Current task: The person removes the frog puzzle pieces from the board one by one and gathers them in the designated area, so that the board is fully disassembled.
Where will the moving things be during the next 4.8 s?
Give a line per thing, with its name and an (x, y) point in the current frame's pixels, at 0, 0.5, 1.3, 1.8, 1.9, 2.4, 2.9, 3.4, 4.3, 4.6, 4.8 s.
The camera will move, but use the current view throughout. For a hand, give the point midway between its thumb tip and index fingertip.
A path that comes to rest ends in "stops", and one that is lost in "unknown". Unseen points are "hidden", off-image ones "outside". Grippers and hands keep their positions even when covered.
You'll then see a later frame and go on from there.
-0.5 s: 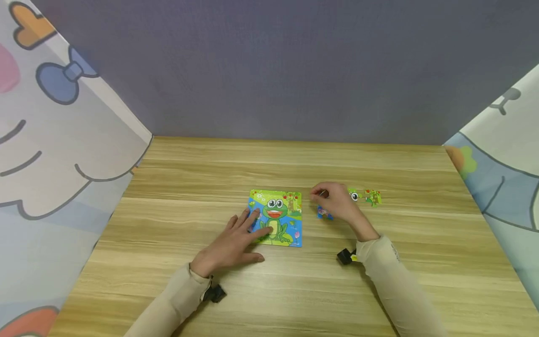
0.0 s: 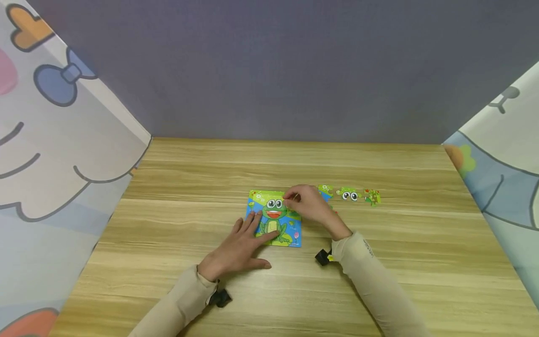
frog mouth puzzle piece: (274, 217) (274, 217) (273, 218) (273, 217) (273, 217) (273, 217) (271, 217) (272, 218) (311, 208) (323, 207) (333, 208)
right hand: (283, 204) (272, 212) (269, 217) (270, 217) (270, 217) (270, 217) (270, 210) (271, 210) (313, 196) (326, 195) (337, 196)

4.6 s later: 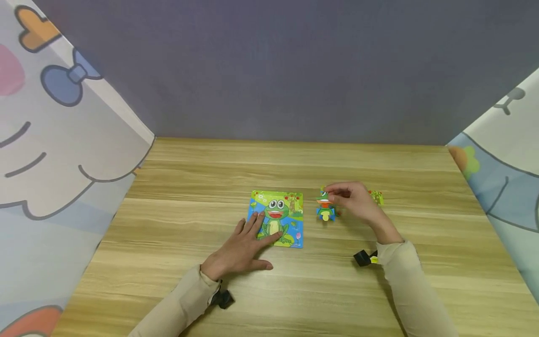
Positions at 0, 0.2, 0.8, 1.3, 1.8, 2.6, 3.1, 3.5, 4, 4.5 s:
frog mouth puzzle piece: (325, 208) (336, 209) (353, 215) stops
right hand: (328, 196) (339, 197) (356, 206) (359, 208) (358, 207) (336, 199) (302, 203) (289, 211) (284, 219) (284, 221)

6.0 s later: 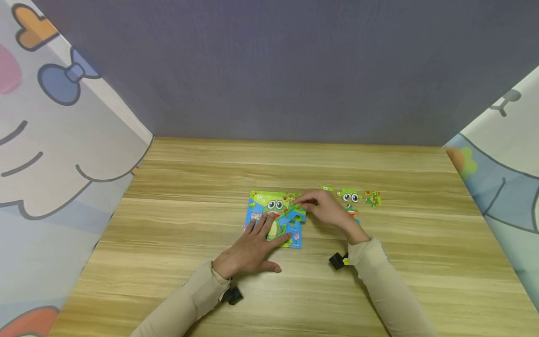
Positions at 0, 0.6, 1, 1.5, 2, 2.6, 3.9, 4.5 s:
blue and green pond puzzle piece: (296, 214) (337, 204) (361, 206) (377, 215) (377, 218) (376, 219) hidden (376, 220)
right hand: (298, 207) (343, 197) (370, 199) (385, 209) (383, 214) (385, 213) (325, 197) (267, 220)

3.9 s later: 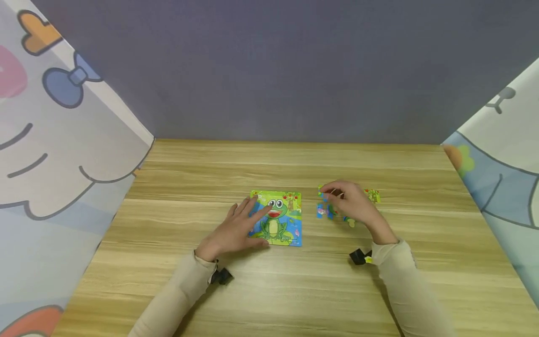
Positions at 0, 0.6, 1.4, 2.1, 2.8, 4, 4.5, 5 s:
blue lotus and lily pad corner puzzle piece: hidden (254, 234) (253, 232) (253, 230) (253, 230) (312, 214) (322, 227) (325, 233)
left hand: (268, 229) (256, 228) unknown
right hand: (324, 196) (267, 219) (258, 234) (258, 234) (259, 229) (322, 214) (331, 225) (334, 232)

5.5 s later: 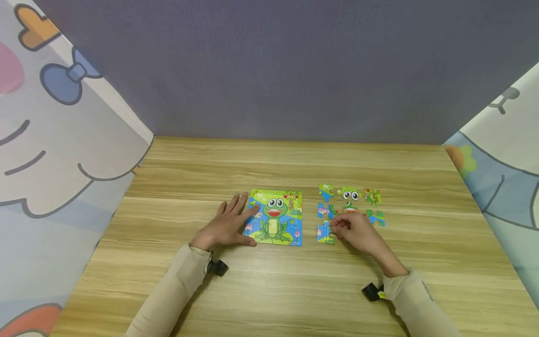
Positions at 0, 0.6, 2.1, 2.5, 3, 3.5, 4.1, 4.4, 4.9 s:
frog belly and legs puzzle piece: (273, 234) (273, 234) (273, 234) (271, 232) (270, 232) (270, 231) (271, 230) (272, 229) (292, 221)
right hand: (335, 232) (335, 231) (273, 226) (273, 232) (273, 234) (273, 234) (275, 231) (276, 228) (297, 219)

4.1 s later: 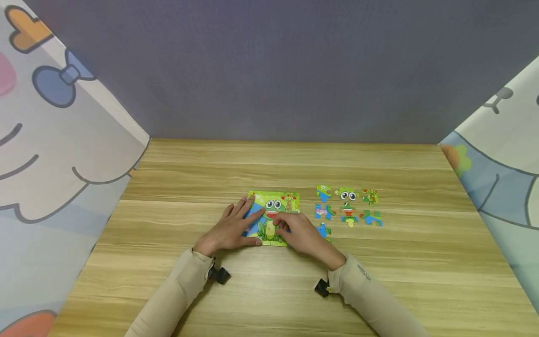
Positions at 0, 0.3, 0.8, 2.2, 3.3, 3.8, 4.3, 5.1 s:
frog belly and legs puzzle piece: (269, 232) (270, 231) (290, 222) (353, 234) (352, 239) stops
right hand: (273, 233) (274, 230) (295, 220) (363, 230) (363, 238) (352, 231) (314, 222) (289, 225)

